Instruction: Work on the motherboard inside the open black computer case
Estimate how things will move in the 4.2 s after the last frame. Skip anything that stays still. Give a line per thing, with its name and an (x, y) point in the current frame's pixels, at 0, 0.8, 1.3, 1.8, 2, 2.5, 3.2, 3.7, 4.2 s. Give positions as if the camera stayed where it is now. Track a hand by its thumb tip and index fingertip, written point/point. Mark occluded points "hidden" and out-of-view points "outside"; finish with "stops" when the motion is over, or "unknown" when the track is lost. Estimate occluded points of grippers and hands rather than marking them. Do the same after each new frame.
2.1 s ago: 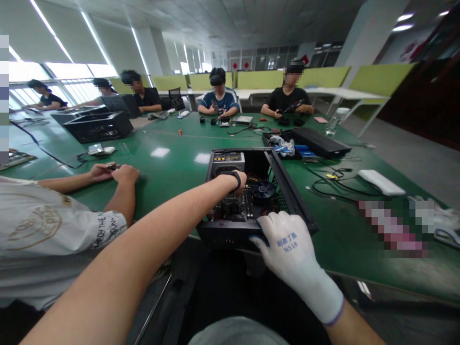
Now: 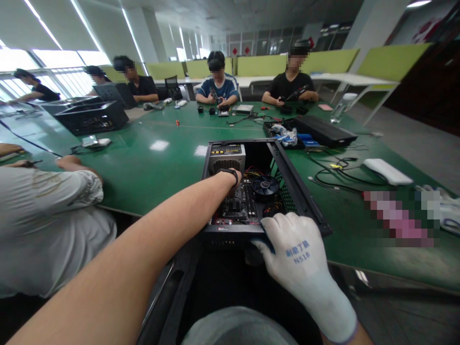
open black computer case: (256, 192) (256, 192) (255, 192) (256, 192) (256, 192) (256, 192) (251, 186) (240, 144) (239, 132)
right hand: (260, 237)/(266, 229) (260, 237)/(266, 229) (259, 238)/(265, 229) (259, 238)/(266, 229) (260, 238)/(266, 229) (260, 238)/(266, 230) (257, 222)/(265, 216) (241, 157)/(247, 149) (240, 140)/(244, 133)

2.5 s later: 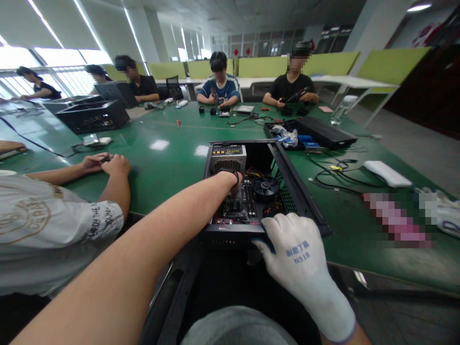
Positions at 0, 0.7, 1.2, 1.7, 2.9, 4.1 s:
open black computer case: (257, 192) (251, 186) (241, 145) (240, 132) (251, 185) (257, 194)
left hand: (237, 199)/(232, 189) (255, 153)/(247, 163) (228, 151)/(231, 156) (220, 173)/(223, 174) (237, 186)/(239, 179) unknown
right hand: (260, 238)/(266, 229) (257, 222)/(265, 216) (242, 157)/(248, 149) (241, 141)/(244, 133) (254, 222)/(262, 216) (258, 240)/(265, 232)

